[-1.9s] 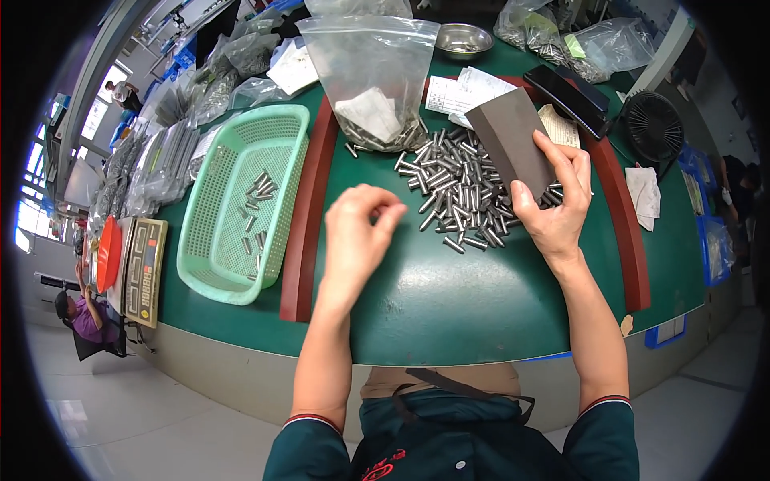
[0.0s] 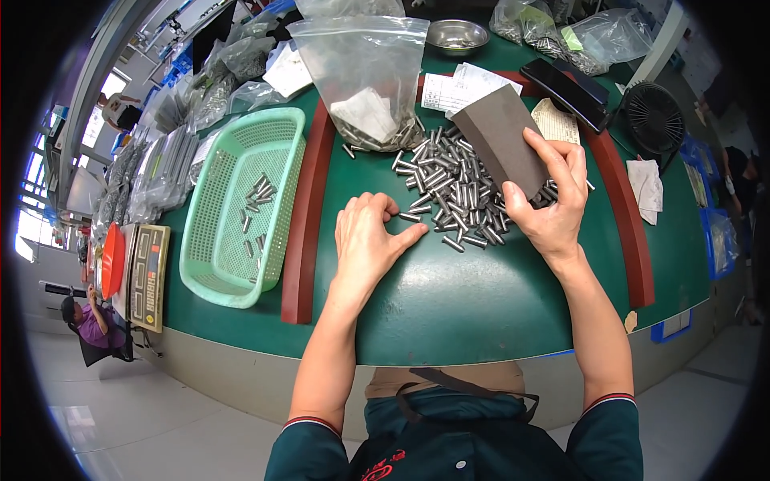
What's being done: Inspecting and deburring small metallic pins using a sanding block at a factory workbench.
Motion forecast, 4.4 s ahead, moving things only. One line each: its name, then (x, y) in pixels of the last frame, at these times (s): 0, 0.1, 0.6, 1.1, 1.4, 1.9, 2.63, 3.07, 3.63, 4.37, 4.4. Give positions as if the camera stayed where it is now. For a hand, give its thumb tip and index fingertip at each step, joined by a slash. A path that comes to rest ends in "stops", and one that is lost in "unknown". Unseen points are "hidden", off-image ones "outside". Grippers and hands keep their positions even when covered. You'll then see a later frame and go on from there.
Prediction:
dark gray sanding block: hidden (501, 140) (500, 143) (476, 167) (465, 176) (459, 185) (442, 184) (495, 151) (474, 177) (458, 185) (451, 180)
small metal pin: (410, 216) (409, 217) (416, 203) (406, 192) (403, 188) (405, 198) (428, 225) (439, 217) (417, 202) (434, 222) (435, 222)
left hand: (415, 232)/(388, 216) (417, 230)/(390, 217) (419, 225)/(414, 188) (407, 214)/(405, 179) (400, 211)/(402, 179) (404, 212)/(406, 180) (427, 235)/(429, 202) (436, 243)/(440, 204) (409, 221)/(417, 186) (437, 236)/(439, 206) (445, 239)/(446, 210)

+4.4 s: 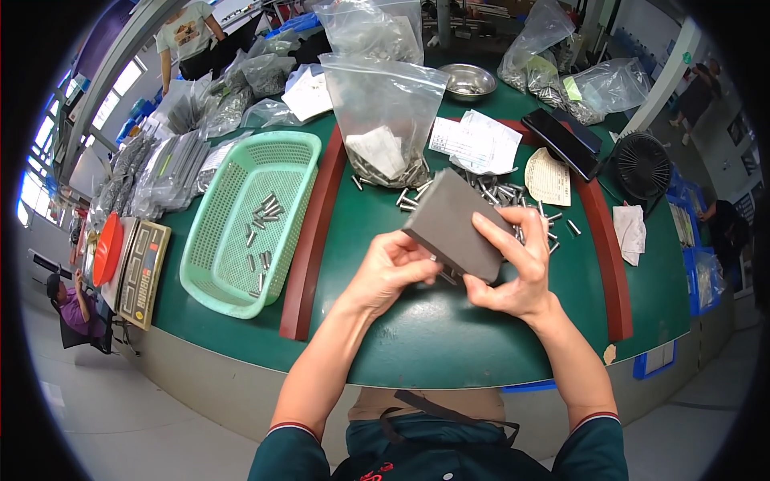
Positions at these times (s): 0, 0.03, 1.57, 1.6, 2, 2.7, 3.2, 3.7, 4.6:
dark gray sanding block: (458, 226) (453, 221) (516, 188) (513, 188) (489, 204) (477, 217) hidden hidden (455, 224)
small metal pin: (434, 257) (435, 257) (449, 257) (449, 257) (441, 246) (426, 237) (421, 233) (416, 237) hidden
left hand: (436, 269)/(439, 243) (442, 273)/(445, 247) (444, 280)/(453, 244) (444, 277)/(452, 242) (432, 261)/(441, 225) (420, 257)/(424, 217) (415, 253)/(418, 214) (412, 255)/(416, 217) (437, 262)/(442, 237)
right hand: (467, 275)/(470, 213) (465, 273)/(469, 212) (509, 237)/(531, 183) (510, 237)/(532, 183) (491, 256)/(507, 198) (482, 269)/(493, 208) unknown

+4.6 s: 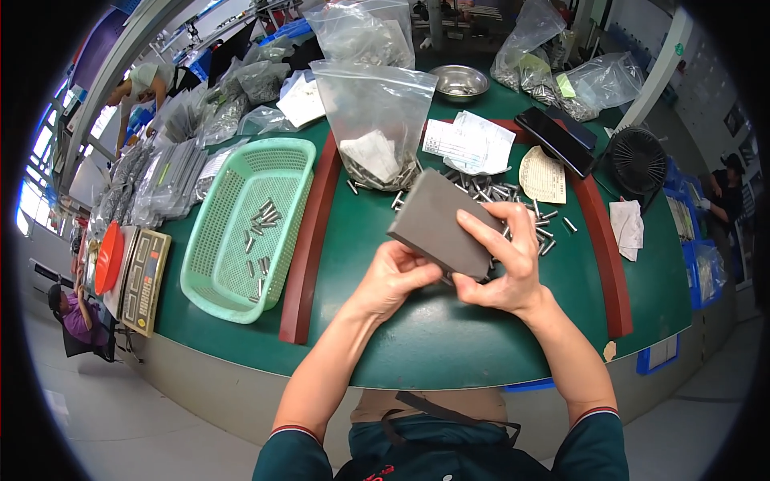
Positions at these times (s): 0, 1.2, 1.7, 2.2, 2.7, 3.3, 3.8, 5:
dark gray sanding block: (446, 225) (493, 191) (458, 224) (454, 221) (485, 197) (463, 223) (454, 229) (470, 213)
small metal pin: hidden (436, 250) (416, 243) (420, 248) (426, 241) (416, 242) hidden (418, 238)
left hand: (430, 263)/(435, 239) (433, 271)/(439, 235) (417, 257)/(423, 226) (425, 259)/(431, 236) (415, 255)/(428, 223) (410, 249)/(420, 224) (427, 260)/(431, 241) (410, 259)/(416, 220)
right hand: (460, 274)/(459, 214) (495, 245)/(514, 187) (473, 273)/(475, 213) (466, 270)/(467, 214) (488, 252)/(506, 192) (474, 273)/(475, 215) (467, 276)/(467, 218) (477, 265)/(485, 204)

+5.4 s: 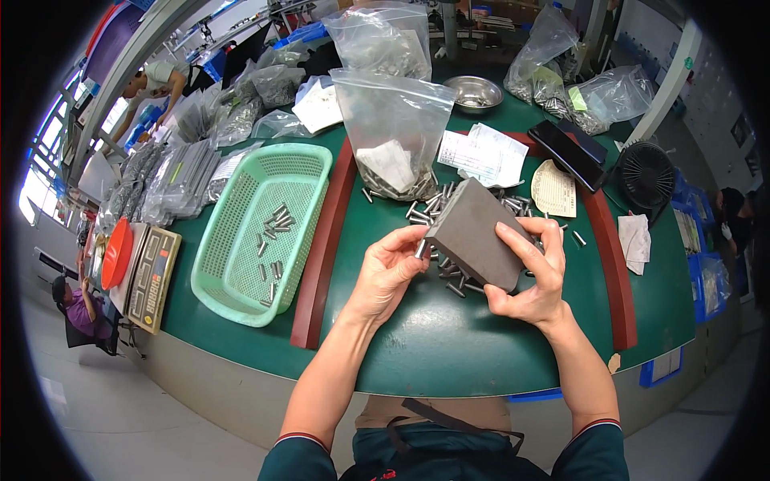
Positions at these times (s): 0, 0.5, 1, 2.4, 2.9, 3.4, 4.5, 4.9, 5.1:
dark gray sanding block: (479, 234) (461, 234) (460, 239) (469, 238) (503, 198) (476, 235) (484, 230) (474, 234) (473, 238)
small metal pin: (422, 247) (428, 261) (418, 259) (426, 259) (457, 270) (434, 258) (435, 253) (440, 261) (427, 257)
left hand: (421, 267)/(425, 231) (432, 270)/(436, 237) (436, 275)/(437, 246) (435, 275)/(440, 254) (453, 288)/(463, 258) (438, 275)/(446, 246) (425, 267)/(436, 239) (442, 275)/(452, 255) (434, 273)/(446, 254)
right hand: (488, 287)/(494, 228) (474, 290)/(480, 229) (475, 291)/(481, 229) (477, 287)/(482, 229) (499, 255)/(520, 196) (487, 284)/(493, 226) (496, 281)/(504, 219) (480, 280)/(487, 223) (481, 283)/(486, 227)

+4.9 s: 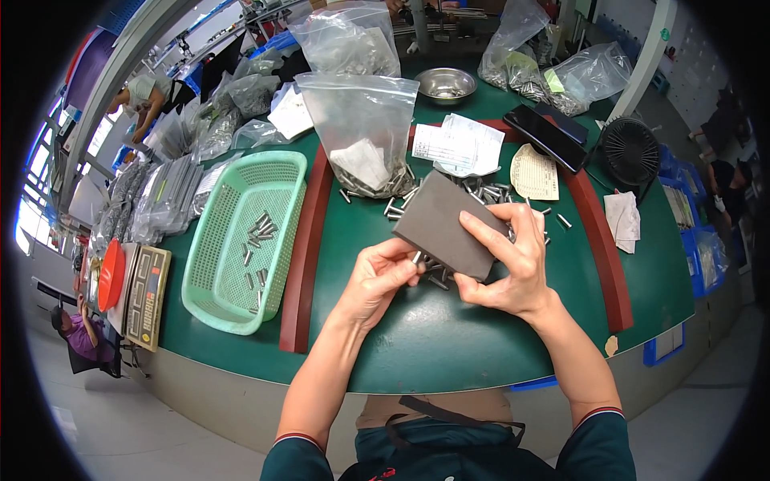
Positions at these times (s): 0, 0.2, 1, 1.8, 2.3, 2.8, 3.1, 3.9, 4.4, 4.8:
dark gray sanding block: (450, 226) (449, 230) (461, 216) (446, 215) (480, 198) (447, 216) (468, 186) (446, 221) (445, 218) (449, 235)
small metal pin: (417, 256) (404, 253) (416, 248) (434, 263) (426, 253) (427, 258) (436, 260) (422, 255) (437, 266) (407, 257)
left hand: (420, 270)/(431, 249) (412, 268)/(424, 249) (408, 264)/(419, 234) (418, 270)/(431, 250) (419, 271)/(429, 241) (417, 271)/(427, 248) (426, 280)/(436, 249) (420, 268)/(428, 244) (425, 273)/(437, 252) (415, 267)/(426, 249)
right hand: (461, 272)/(461, 214) (462, 275)/(460, 217) (477, 267)/(481, 207) (463, 271)/(461, 212) (484, 254)/(497, 193) (464, 273)/(463, 212) (474, 243)/(488, 183) (462, 270)/(459, 212) (460, 271)/(459, 212) (459, 276)/(459, 220)

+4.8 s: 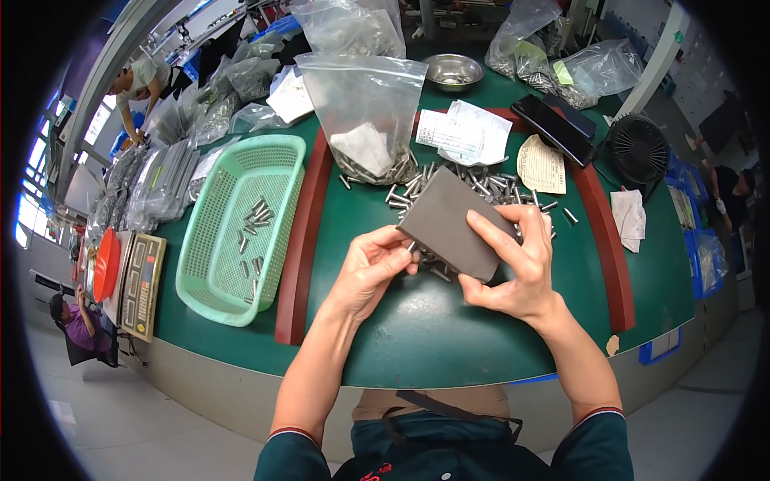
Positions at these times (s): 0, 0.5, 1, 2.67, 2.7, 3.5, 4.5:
dark gray sanding block: (456, 225) (487, 191) (468, 211) (469, 211) (467, 213) (444, 207) (503, 181)
small metal pin: (411, 247) (425, 237) (418, 234) (413, 232) (412, 233) (430, 254) (434, 251)
left hand: (420, 258)/(431, 238) (420, 256)/(432, 223) (409, 249)/(420, 221) (405, 247)/(416, 217) (403, 246)/(414, 217) (419, 253)/(427, 234) (425, 270)/(442, 238)
right hand: (465, 269)/(468, 210) (488, 244)/(505, 184) (477, 262)/(484, 201) (479, 263)/(485, 200) (478, 265)/(484, 202) (460, 271)/(467, 203) (502, 233)/(524, 175)

